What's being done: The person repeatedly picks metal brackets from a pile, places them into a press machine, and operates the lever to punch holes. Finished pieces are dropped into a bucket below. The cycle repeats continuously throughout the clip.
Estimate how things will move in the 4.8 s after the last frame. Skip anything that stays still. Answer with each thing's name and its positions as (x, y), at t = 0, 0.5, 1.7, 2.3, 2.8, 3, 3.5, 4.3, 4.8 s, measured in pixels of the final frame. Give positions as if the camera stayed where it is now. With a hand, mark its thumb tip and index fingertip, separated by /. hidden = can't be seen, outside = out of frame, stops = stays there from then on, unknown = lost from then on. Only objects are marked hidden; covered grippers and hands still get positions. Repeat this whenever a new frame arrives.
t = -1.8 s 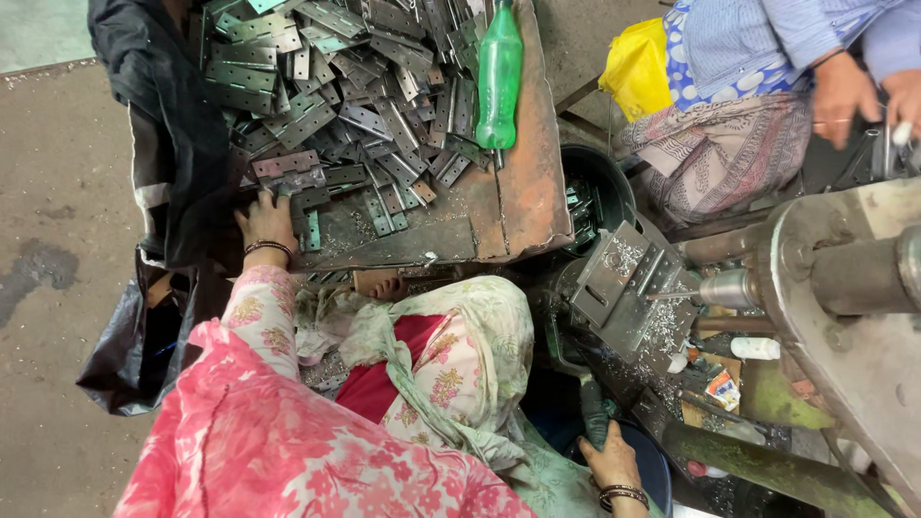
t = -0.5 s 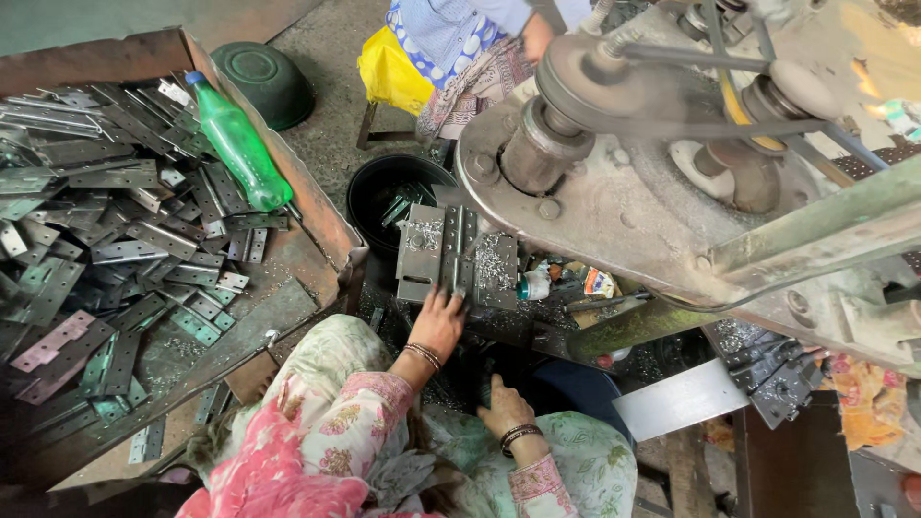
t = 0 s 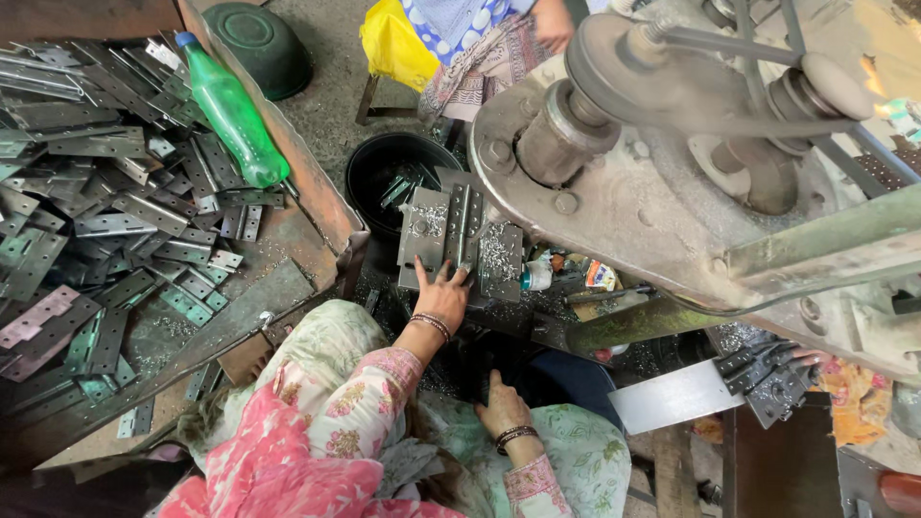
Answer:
dark-gripped press lever: (485, 380) (475, 390) (476, 388) (472, 390) (487, 380) (474, 390) (484, 374) (496, 401) (489, 394)
dark steel hinge: (463, 230) (464, 226) (468, 226) (467, 223) (470, 215) (471, 215) (466, 230) (494, 290) (458, 269)
left hand: (459, 296)/(467, 283) (459, 286)/(464, 267) (460, 256)/(455, 248) (460, 260)/(454, 253) (462, 244)/(459, 238) (462, 243)/(461, 233) (455, 261)/(455, 249) (458, 293)/(462, 279) (457, 297)/(450, 274)
right hand: (476, 408)/(494, 377) (467, 412)/(486, 373) (471, 405)/(491, 379) (459, 403)/(488, 375) (471, 412)/(490, 381) (459, 406)/(486, 378) (476, 401)/(495, 374) (509, 318)/(523, 303) (474, 315)/(472, 284)

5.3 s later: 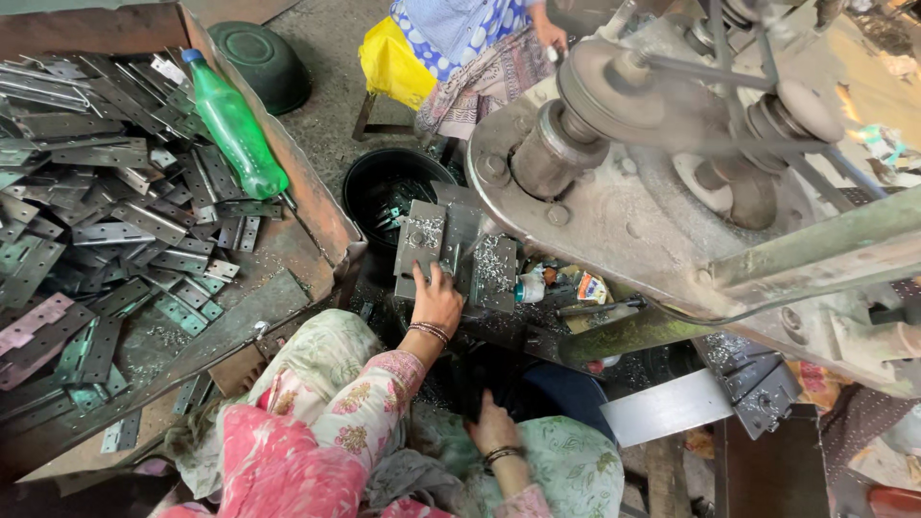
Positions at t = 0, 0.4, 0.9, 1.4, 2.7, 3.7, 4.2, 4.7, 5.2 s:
dark-gripped press lever: (476, 399) (473, 397) (467, 402) (469, 404) (489, 368) (488, 375) (480, 385) (478, 387) (473, 398)
dark steel hinge: (458, 263) (457, 263) (460, 251) (463, 237) hidden hidden hidden hidden hidden
dark steel hinge: (98, 350) (98, 350) (98, 350) (98, 350) (98, 350) (227, 282) (458, 258) (458, 243) (458, 241)
left hand: (457, 300)/(449, 295) (448, 295)/(441, 287) (451, 286)/(446, 276) (451, 265)/(445, 258) (357, 257)/(357, 241) (232, 289)/(214, 275) (464, 333)/(462, 309) (451, 304)/(444, 293) (448, 296)/(445, 280)
right hand: (467, 423)/(490, 389) (462, 422)/(483, 388) (456, 416)/(482, 386) (462, 415)/(488, 385) (491, 400)/(509, 371) (491, 407)/(510, 382) (473, 411)/(490, 381) (468, 416)/(486, 391) (460, 422)/(482, 384)

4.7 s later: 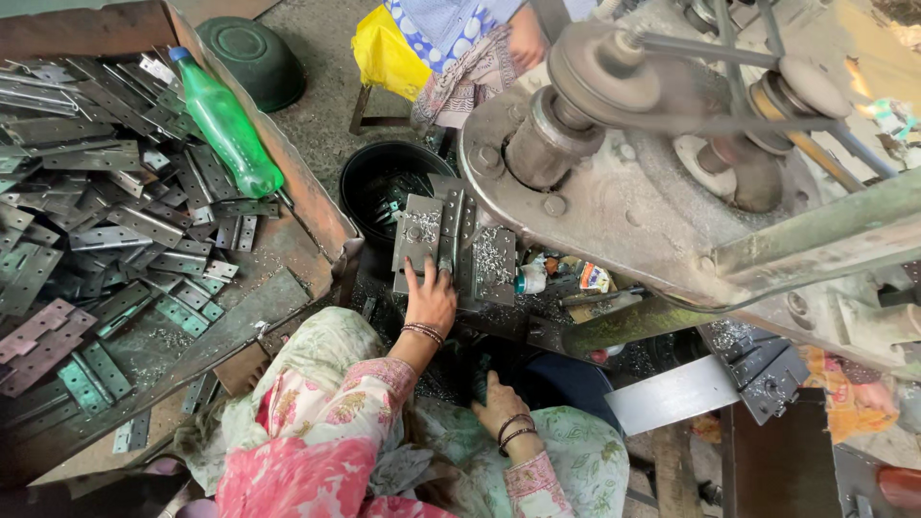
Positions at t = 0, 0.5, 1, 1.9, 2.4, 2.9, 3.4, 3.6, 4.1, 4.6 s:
dark-gripped press lever: (482, 380) (477, 390) (471, 396) (484, 380) (471, 395) (477, 380) (493, 402) (493, 402) (481, 398) (470, 394)
dark steel hinge: (456, 236) (457, 234) (458, 219) (460, 225) (463, 222) (454, 294) (484, 317) (495, 296) (455, 273) (455, 260)
left hand: (452, 297)/(444, 287) (449, 290)/(446, 274) (450, 278)/(447, 262) (456, 250)/(452, 243) (454, 245)/(451, 239) (438, 329)/(439, 312) (449, 308)/(444, 299) (463, 287)/(461, 275) (452, 305)/(447, 286) (450, 296)/(445, 283)
right hand: (472, 409)/(490, 384) (465, 415)/(486, 376) (464, 408)/(488, 377) (469, 410)/(488, 384) (458, 414)/(482, 382) (472, 402)/(489, 381) (490, 344)/(503, 324) (503, 308)/(511, 299) (467, 351)/(475, 317) (466, 416)/(481, 388)

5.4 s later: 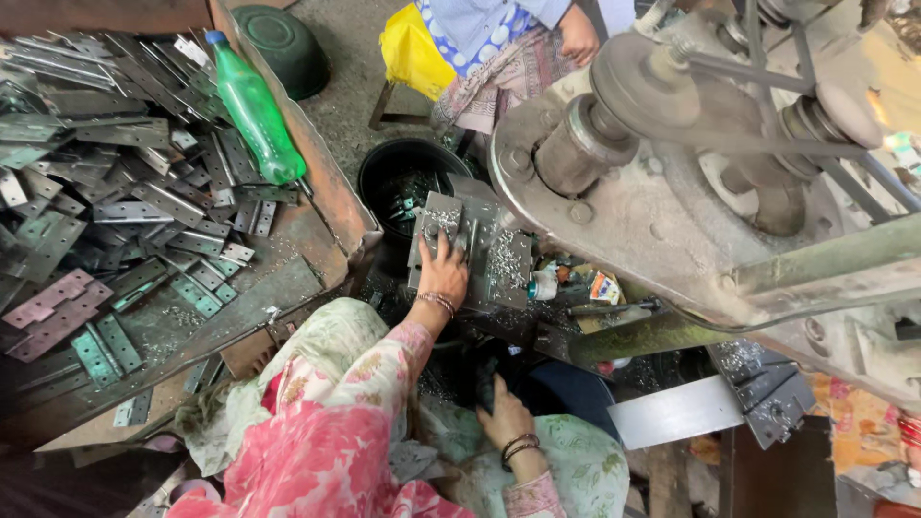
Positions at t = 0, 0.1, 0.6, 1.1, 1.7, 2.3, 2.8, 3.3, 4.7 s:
dark-gripped press lever: (486, 384) (486, 385) (485, 388) (478, 395) (503, 366) (501, 370) (492, 378) stops
green-tinted steel hinge: (105, 350) (105, 350) (105, 350) (105, 350) (104, 344) (127, 327) (405, 264) (473, 241) (475, 224)
left hand: (465, 270)/(461, 256) (466, 263)/(461, 251) (471, 253)/(469, 239) (467, 272)/(466, 257) (178, 326)/(146, 316) (144, 336)/(131, 321) (415, 275)/(410, 257) (467, 302)/(461, 285) (462, 281)/(458, 270)
right hand: (468, 413)/(488, 376) (467, 413)/(488, 381) (467, 415)/(489, 381) (468, 413)/(489, 381) (503, 394)/(525, 362) (499, 401)/(523, 369) (484, 403)/(504, 370) (477, 405)/(497, 372) (472, 407)/(491, 382)

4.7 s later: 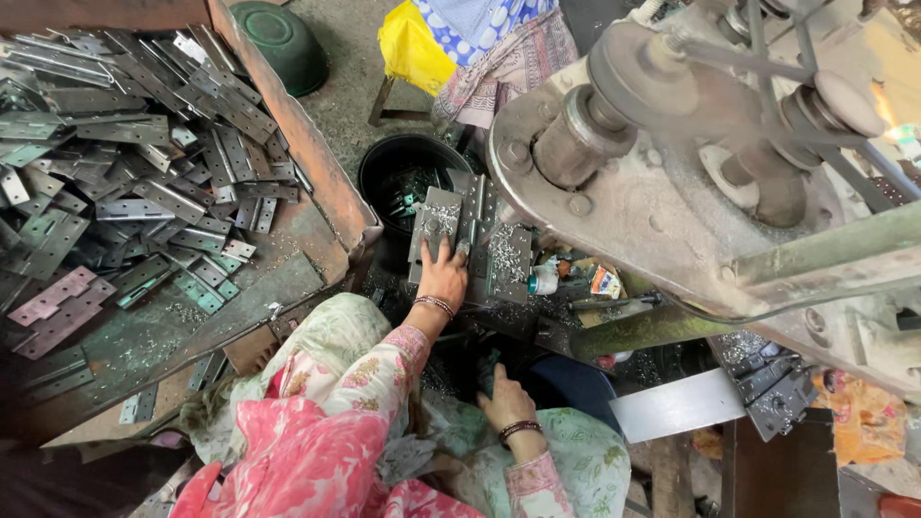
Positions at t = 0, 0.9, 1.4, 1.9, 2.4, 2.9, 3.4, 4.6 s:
dark-gripped press lever: (488, 374) (479, 387) (483, 382) (488, 378) (479, 384) (471, 393) (482, 377) hidden
green-tinted steel hinge: (475, 219) (476, 223) (474, 226) (478, 222) (479, 219) (479, 219) (469, 242) (480, 278)
left hand: (463, 276)/(459, 265) (469, 257)/(464, 249) (469, 261)/(460, 256) (469, 253)/(467, 246) (470, 250)/(466, 244) (470, 246)/(464, 239) (457, 276)/(454, 263) (451, 278)/(449, 255)
right hand: (474, 401)/(493, 377) (472, 406)/(496, 374) (475, 405)/(496, 378) (469, 406)/(489, 380) (472, 409)/(495, 378) (456, 406)/(482, 379) (474, 400)/(492, 376) (494, 304)/(499, 291)

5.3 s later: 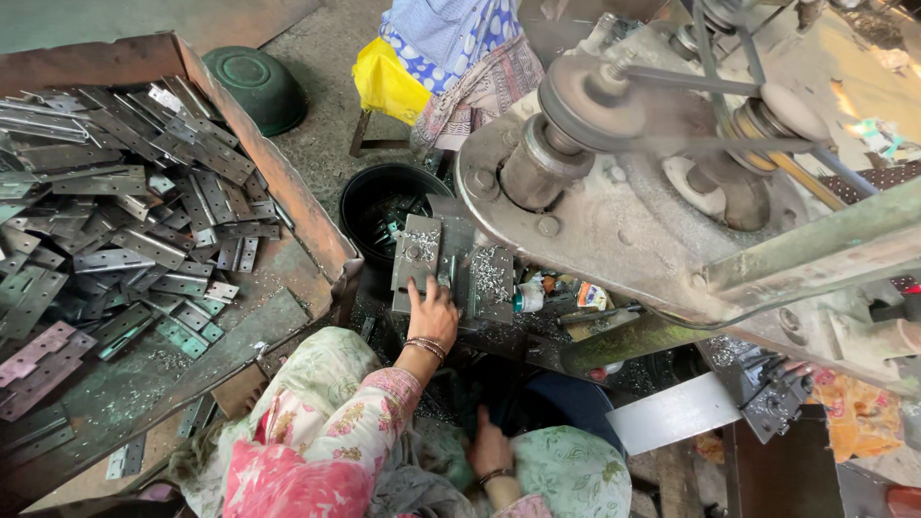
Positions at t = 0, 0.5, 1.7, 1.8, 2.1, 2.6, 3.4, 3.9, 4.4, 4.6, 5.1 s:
dark-gripped press lever: (473, 411) (482, 399) (482, 403) (483, 400) (470, 417) (474, 418) (494, 385) (506, 390) (516, 397) (514, 395) (502, 393)
green-tinted steel hinge: (452, 276) (457, 267) (456, 258) (456, 254) (458, 250) (462, 238) hidden hidden hidden hidden hidden
steel hinge with shiny end: (202, 289) (202, 289) (202, 289) (202, 289) (202, 289) (202, 289) (202, 289) (202, 289) (213, 295) (248, 312) (253, 314)
left hand: (454, 313)/(445, 305) (453, 300)/(447, 290) (451, 291)/(446, 284) (452, 285)/(446, 279) (450, 285)/(446, 279) (452, 265)/(447, 261) (249, 338)/(223, 320) (248, 294)/(244, 275) (264, 308)/(278, 299) (295, 319)/(304, 309) (297, 317)/(300, 305)
right hand: (466, 437)/(487, 399) (466, 433)/(483, 402) (468, 430)/(485, 397) (467, 434)/(485, 404) (460, 429)/(485, 399) (458, 427)/(485, 395) (495, 416)/(511, 381) (508, 422)/(523, 388) (519, 430)/(533, 392) (516, 426)/(532, 385) (505, 425)/(522, 389)

